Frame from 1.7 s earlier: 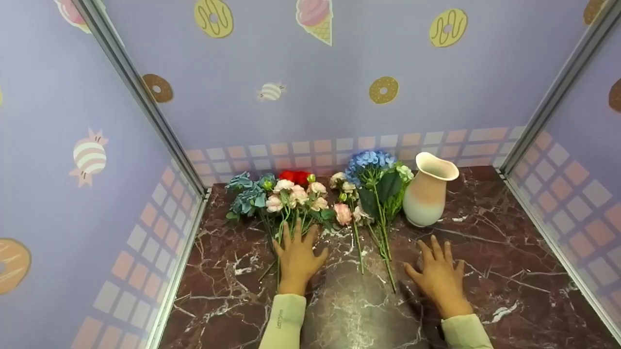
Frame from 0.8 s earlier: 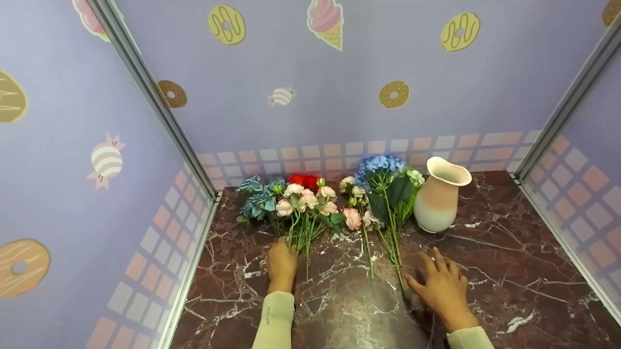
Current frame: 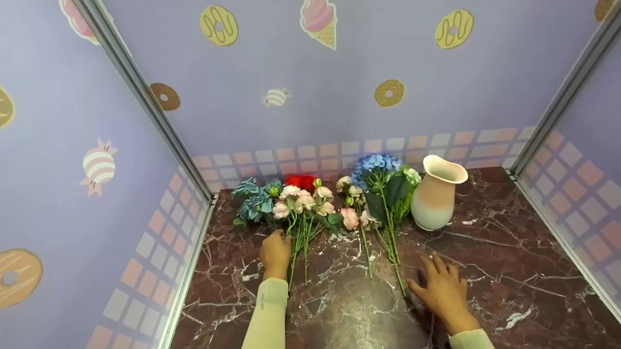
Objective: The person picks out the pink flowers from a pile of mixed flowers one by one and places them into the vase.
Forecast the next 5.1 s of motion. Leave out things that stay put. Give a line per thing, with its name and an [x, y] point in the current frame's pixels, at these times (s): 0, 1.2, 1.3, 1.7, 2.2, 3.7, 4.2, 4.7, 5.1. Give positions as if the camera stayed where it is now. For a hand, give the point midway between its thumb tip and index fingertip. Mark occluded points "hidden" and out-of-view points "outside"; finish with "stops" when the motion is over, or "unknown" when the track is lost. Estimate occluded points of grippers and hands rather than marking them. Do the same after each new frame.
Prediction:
pale pink rose stem with bud: [293, 217] [294, 215] [296, 215] [317, 219] [342, 223] [389, 169] [411, 143] [417, 143] [423, 142]
left hand: [283, 228] [289, 226] [293, 226] [314, 227] [345, 233] [344, 247] [341, 251] stops
right hand: [411, 263] [412, 260] [410, 257] [381, 253] [352, 246] [393, 178] [411, 149] unknown

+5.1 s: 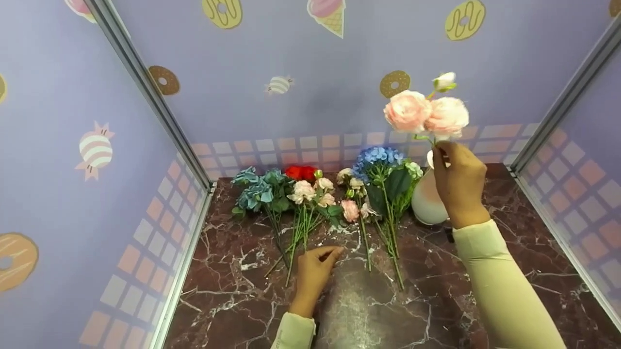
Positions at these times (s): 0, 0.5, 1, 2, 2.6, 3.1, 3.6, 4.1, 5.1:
pale pink rose stem with bud: [430, 136] [430, 156] [442, 152] stops
peach-pink rose stem with bud: [308, 208] [308, 208] [308, 208] [309, 209] [314, 214] [325, 217] [347, 229] [352, 231] [433, 164]
left hand: [340, 244] [338, 244] [324, 239] [302, 218] [314, 221] [326, 226] [343, 241] [345, 241] [338, 245]
right hand: [433, 143] [433, 157] [438, 195] [381, 250] [382, 250] [359, 240] [349, 231] [351, 235] [434, 153]

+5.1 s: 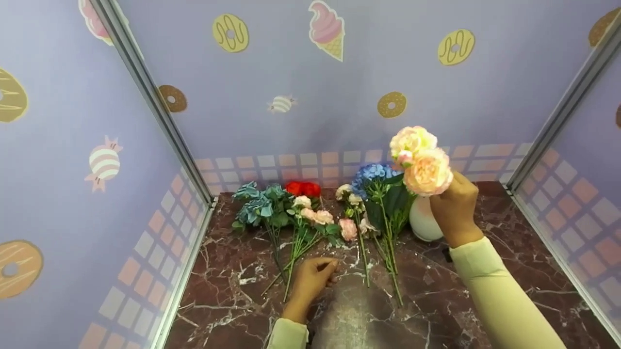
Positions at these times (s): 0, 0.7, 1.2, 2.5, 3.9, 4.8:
peach-pink rose stem with leaves: [301, 228] [301, 228] [301, 228] [308, 229] [335, 239] [346, 235]
left hand: [336, 259] [334, 261] [322, 253] [298, 239] [328, 249] [344, 243]
right hand: [428, 169] [427, 178] [429, 226] [387, 284] [355, 259] [346, 254]

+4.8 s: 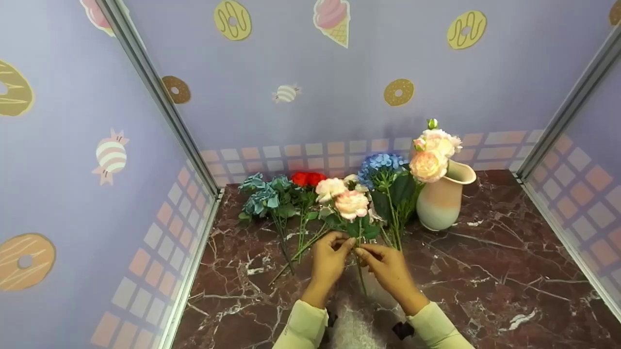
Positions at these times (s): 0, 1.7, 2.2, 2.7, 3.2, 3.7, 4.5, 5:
peach-pink rose stem with leaves: [353, 225] [396, 209] [414, 188] [433, 179] [449, 157] [469, 166] stops
left hand: [351, 234] [360, 243] [359, 244] [356, 244] [356, 246] [353, 247] [311, 238] [316, 243]
right hand: [353, 244] [386, 223] [420, 176] [426, 175] [439, 165] [437, 202] [375, 277] [371, 289]

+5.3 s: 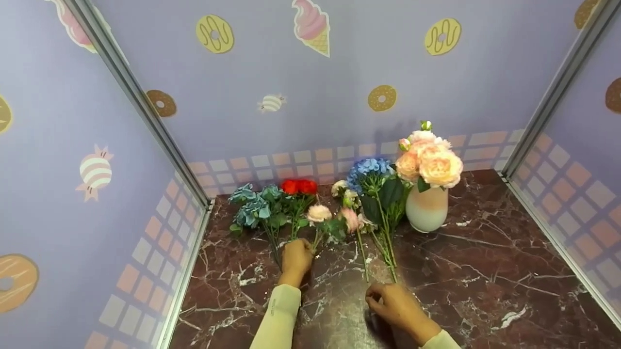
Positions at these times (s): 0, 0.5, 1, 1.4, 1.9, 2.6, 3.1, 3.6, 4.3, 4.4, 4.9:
pink rose stem with two spread blooms: [325, 231] [343, 227] [356, 236] [360, 216] [371, 207] [381, 198] [415, 166] [412, 164] [422, 157] [421, 161] [426, 165]
left hand: [309, 246] [338, 247] [351, 254] [346, 248] [349, 252] [350, 254] [349, 257] stops
right hand: [364, 295] [350, 246] [349, 243] [365, 214] [381, 191] [395, 181] [421, 165] [420, 162] [431, 158] [431, 160] [432, 165]

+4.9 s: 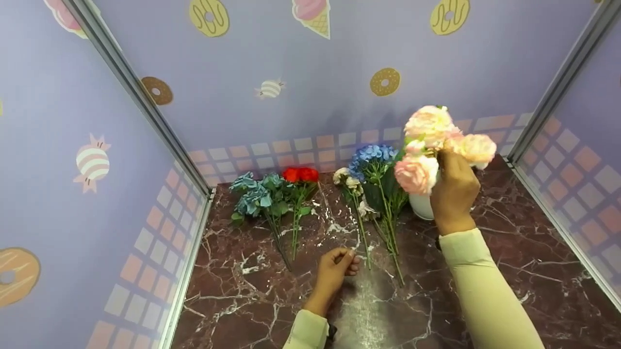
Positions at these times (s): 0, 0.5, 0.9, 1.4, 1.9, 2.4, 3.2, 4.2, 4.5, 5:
pink rose stem with two spread blooms: [430, 152] [438, 157] [463, 138] [477, 135] [481, 138] [464, 158] [462, 170] stops
cream rose stem with bud: [355, 204] [355, 204] [355, 204] [355, 204] [355, 204] [355, 204] [355, 204] [349, 200] [356, 212] [362, 222]
left hand: [351, 249] [352, 251] [352, 251] [352, 253] [352, 251] [352, 251] [354, 247] [354, 232] [360, 248] [366, 256]
right hand: [436, 152] [434, 155] [453, 141] [467, 147] [467, 149] [457, 165] [455, 180] [382, 236] [364, 220] [361, 223]

